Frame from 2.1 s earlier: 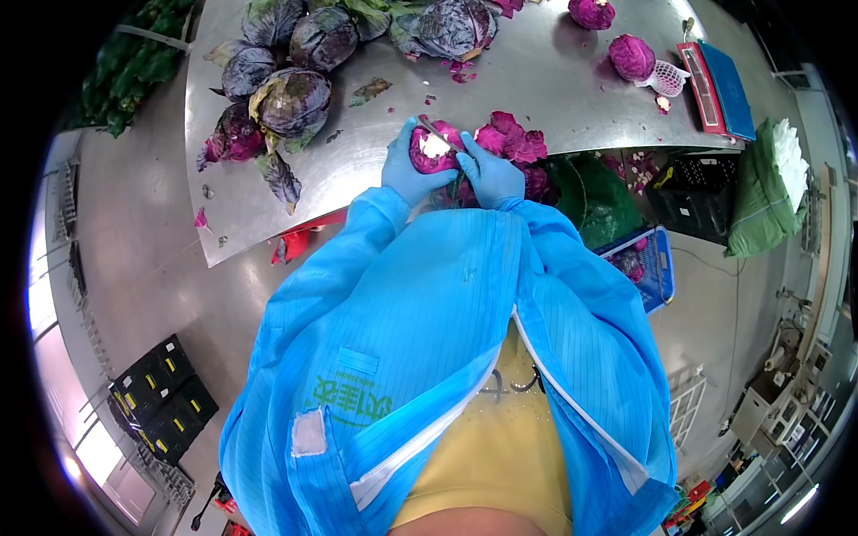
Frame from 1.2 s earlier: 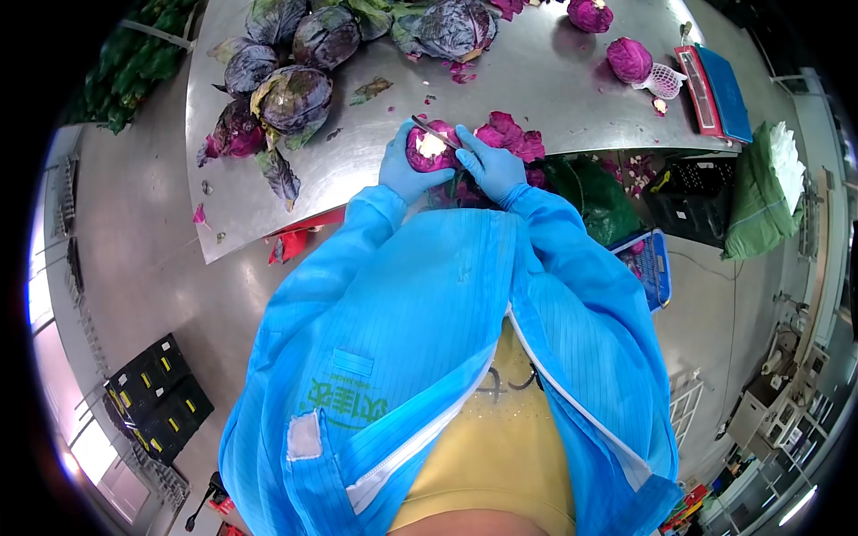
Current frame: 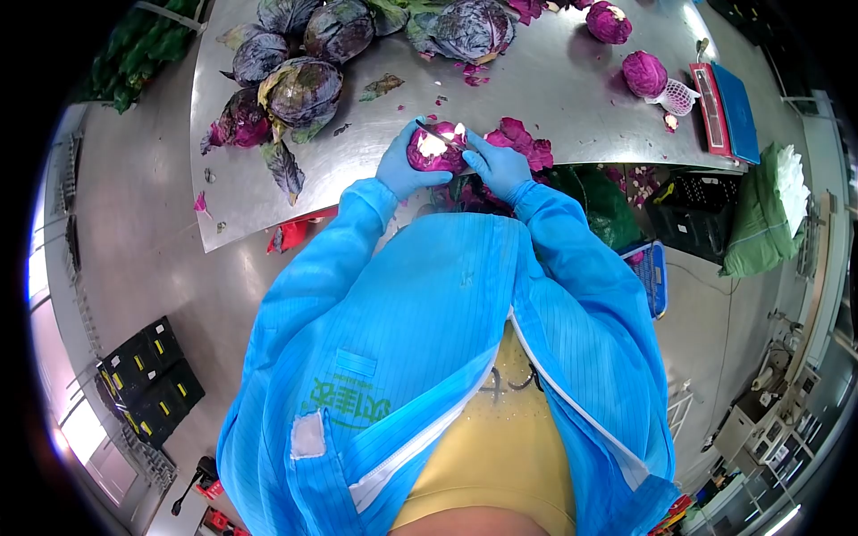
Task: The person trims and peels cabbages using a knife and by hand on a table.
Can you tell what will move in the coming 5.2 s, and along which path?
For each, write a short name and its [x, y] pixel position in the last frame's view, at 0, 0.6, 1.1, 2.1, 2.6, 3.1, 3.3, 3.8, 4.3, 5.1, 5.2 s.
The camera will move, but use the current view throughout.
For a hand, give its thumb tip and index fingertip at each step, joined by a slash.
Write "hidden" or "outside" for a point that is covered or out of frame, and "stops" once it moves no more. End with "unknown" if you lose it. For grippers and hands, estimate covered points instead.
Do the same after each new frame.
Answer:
peeled red cabbage: [436, 149] [435, 147] [437, 149] [434, 149] [435, 148] [438, 151] [440, 151] [436, 161] [458, 159] [467, 170] [467, 173]
curved knife: [441, 138] [442, 131] [465, 133] [440, 130] [460, 131] [472, 135] [473, 130] [480, 111] [550, 167] [532, 139] [521, 136]
left hand: [448, 179]/[424, 123] [447, 175]/[428, 122] [454, 178]/[422, 121] [446, 178]/[430, 120] [445, 175]/[423, 121] [450, 178]/[424, 121] [451, 180]/[426, 121] [443, 198]/[427, 130] [461, 202]/[439, 120] [459, 204]/[457, 127] [459, 206]/[461, 132]
right hand: [465, 155]/[464, 131] [461, 149]/[462, 126] [467, 144]/[466, 128] [462, 149]/[459, 126] [463, 144]/[461, 127] [464, 142]/[464, 140] [457, 135]/[469, 129] [474, 133]/[485, 133] [533, 174]/[551, 165] [503, 164]/[503, 157] [500, 169]/[501, 162]

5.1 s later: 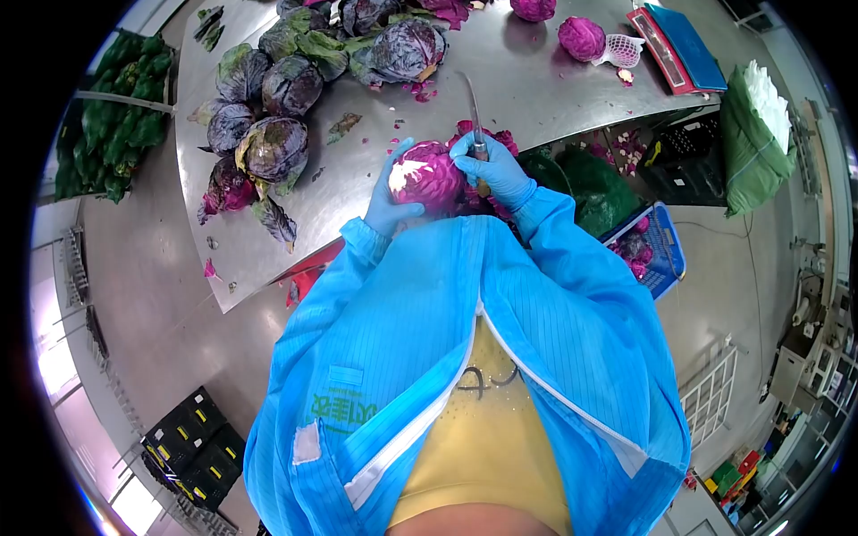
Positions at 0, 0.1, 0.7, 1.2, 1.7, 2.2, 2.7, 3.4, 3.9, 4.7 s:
peeled red cabbage: [426, 178] [428, 181] [409, 171] [410, 167] [411, 169] [411, 161] [415, 162] [405, 160] [400, 159] [393, 150]
curved knife: [477, 131] [468, 132] [459, 136] [460, 148] [451, 139] [467, 130] [444, 127] [446, 148] [441, 142] [443, 128]
left hand: [427, 211]/[409, 142] [427, 213]/[414, 146] [416, 188]/[392, 154] [429, 195]/[383, 146] [428, 197]/[389, 145] [434, 180]/[387, 144] [438, 185]/[388, 144] [423, 174]/[382, 147] [414, 170]/[382, 145] [394, 145]/[381, 145]
right hand: [457, 163]/[457, 157] [457, 168]/[458, 162] [458, 161]/[468, 150] [435, 160]/[449, 150] [433, 160]/[441, 160] [446, 160]/[457, 157] [425, 138]/[431, 143] [426, 171]/[441, 140] [418, 164]/[429, 143] [425, 162]/[447, 133]

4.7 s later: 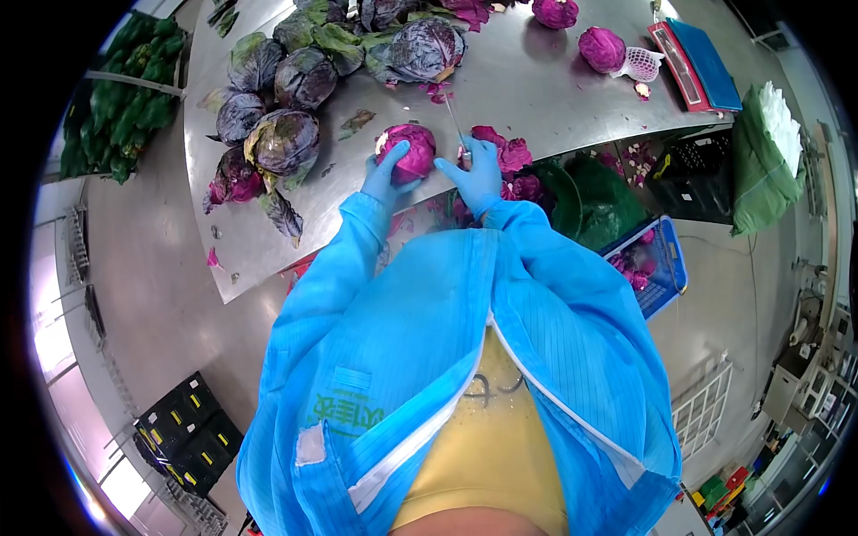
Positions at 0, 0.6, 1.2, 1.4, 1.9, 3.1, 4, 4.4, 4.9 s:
peeled red cabbage: [406, 151] [399, 164] [417, 157] [415, 164] [418, 168] [443, 178] [426, 199] [464, 189] [462, 201]
curved knife: [459, 133] [434, 133] [473, 127] [487, 125] [471, 138] [509, 170] [518, 149] [511, 176] [478, 174]
left hand: [407, 147]/[393, 145] [366, 148]/[395, 152] [379, 139]/[418, 140] [369, 155]/[421, 149] [376, 161]/[423, 152] [409, 159]/[474, 169] [421, 169]/[466, 171] [415, 155]/[469, 168] [440, 170]/[470, 174]
right hand: [438, 166]/[461, 137] [418, 161]/[425, 141] [450, 158]/[451, 132] [461, 153]/[460, 132] [455, 170]/[463, 157] [485, 181]/[490, 147] [501, 174]/[503, 159] [492, 197]/[494, 153] [488, 204]/[483, 178]

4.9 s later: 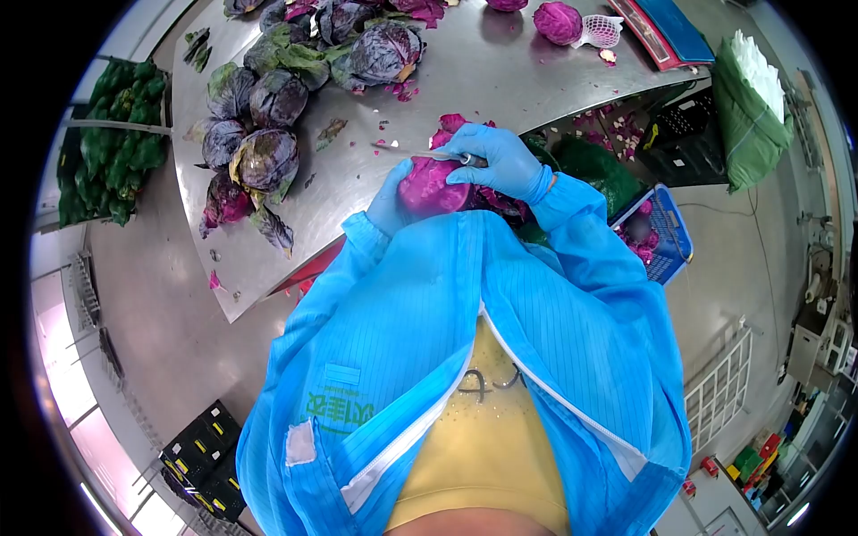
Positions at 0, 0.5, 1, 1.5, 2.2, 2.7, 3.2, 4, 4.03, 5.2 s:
peeled red cabbage: [433, 186] [426, 186] [421, 185] [426, 181] [423, 184] [429, 179] [418, 148] [432, 148] [432, 148] [385, 169]
curved knife: [437, 154] [480, 122] [481, 118] [468, 149] [469, 144] [459, 149] [483, 119] [480, 121] [479, 120] [399, 152]
left hand: [405, 159]/[439, 160] [387, 161]/[437, 162] [370, 161]/[429, 153] [380, 162]/[431, 153] [408, 169]/[432, 154] [408, 168]/[431, 153] [374, 143]/[436, 135] [392, 135]/[414, 130] [395, 136]/[411, 130] [408, 190]/[357, 152]
right hand: [451, 181]/[444, 157] [467, 158]/[472, 128] [465, 156]/[470, 124] [457, 148]/[466, 143] [448, 169]/[454, 151] [452, 161]/[458, 149] [470, 125]/[463, 127] [448, 151]/[457, 119] [447, 150]/[456, 118] [408, 168]/[416, 146]

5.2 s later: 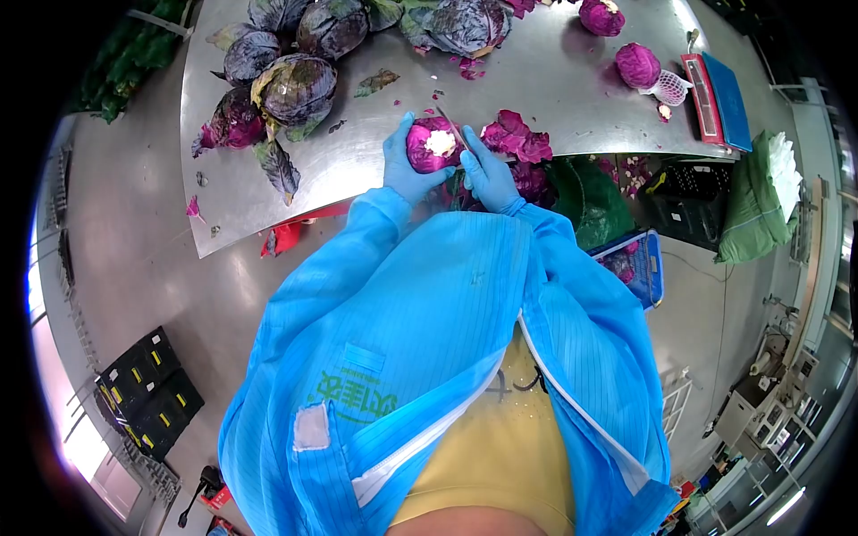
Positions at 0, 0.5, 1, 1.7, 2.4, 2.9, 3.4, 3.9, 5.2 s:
peeled red cabbage: [433, 145] [436, 143] [439, 141] [443, 139] [447, 143] [436, 148] [421, 140] [414, 132] [477, 176]
curved knife: [456, 133] [452, 133] [454, 129] [455, 124] [465, 130] [472, 135] [511, 130] [529, 134] [577, 146]
large purple cabbage leaf: hidden hidden hidden hidden hidden hidden [482, 142] [495, 148] [526, 174]
left hand: [448, 173]/[410, 117] [450, 173]/[407, 113] [453, 170]/[410, 112] [461, 170]/[417, 110] [461, 172]/[421, 113] [445, 175]/[409, 117] [433, 155]/[396, 115] [431, 142]/[377, 114] [461, 154]/[485, 162]
right hand: [463, 154]/[471, 132] [458, 150]/[464, 124] [459, 145]/[467, 122] [463, 143]/[468, 125] [504, 119]/[497, 119] [455, 137]/[468, 131] [493, 152]/[494, 157] [506, 155]/[509, 161] [547, 162]/[550, 160]

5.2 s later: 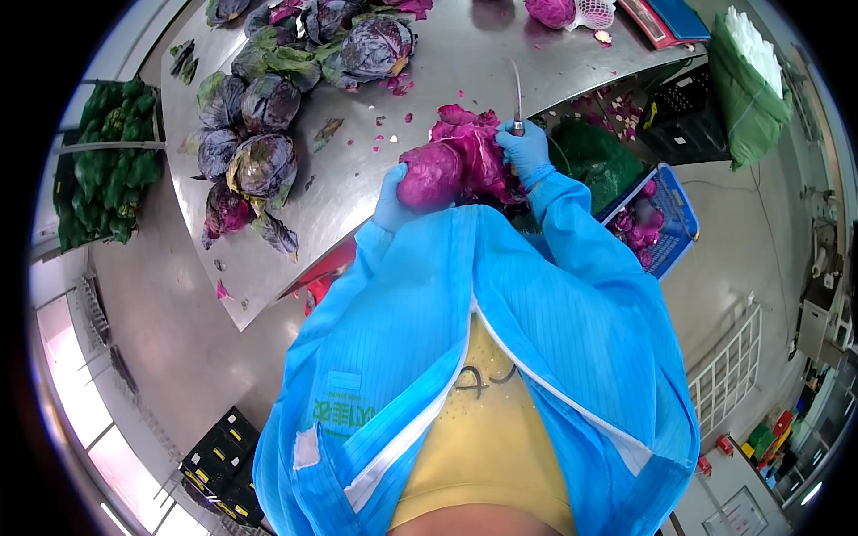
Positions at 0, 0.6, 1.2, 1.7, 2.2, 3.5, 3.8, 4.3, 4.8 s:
peeled red cabbage: [429, 177] [395, 187] [422, 147] [381, 166] [382, 168] [388, 155] [393, 154] [394, 164] [376, 164]
curved knife: [517, 107] [534, 125] [467, 114] [426, 131] [383, 155] [395, 140] [407, 126] [414, 136] [432, 114]
large purple cabbage leaf: [481, 155] [499, 173] hidden hidden hidden hidden hidden hidden hidden
left hand: [401, 164]/[435, 161] [382, 159]/[431, 157] [417, 191]/[380, 147] [403, 185]/[355, 149] [406, 181]/[353, 158] [413, 169]/[357, 144] [417, 172]/[356, 148] [416, 183]/[361, 146] [399, 172]/[348, 156]
right hand: [496, 136]/[499, 132] [520, 141]/[539, 131] [457, 133]/[439, 126] [423, 144]/[428, 137] [401, 169]/[402, 149] [400, 147]/[407, 132] [413, 134]/[417, 132] [405, 141]/[413, 134] [415, 139]/[421, 130]

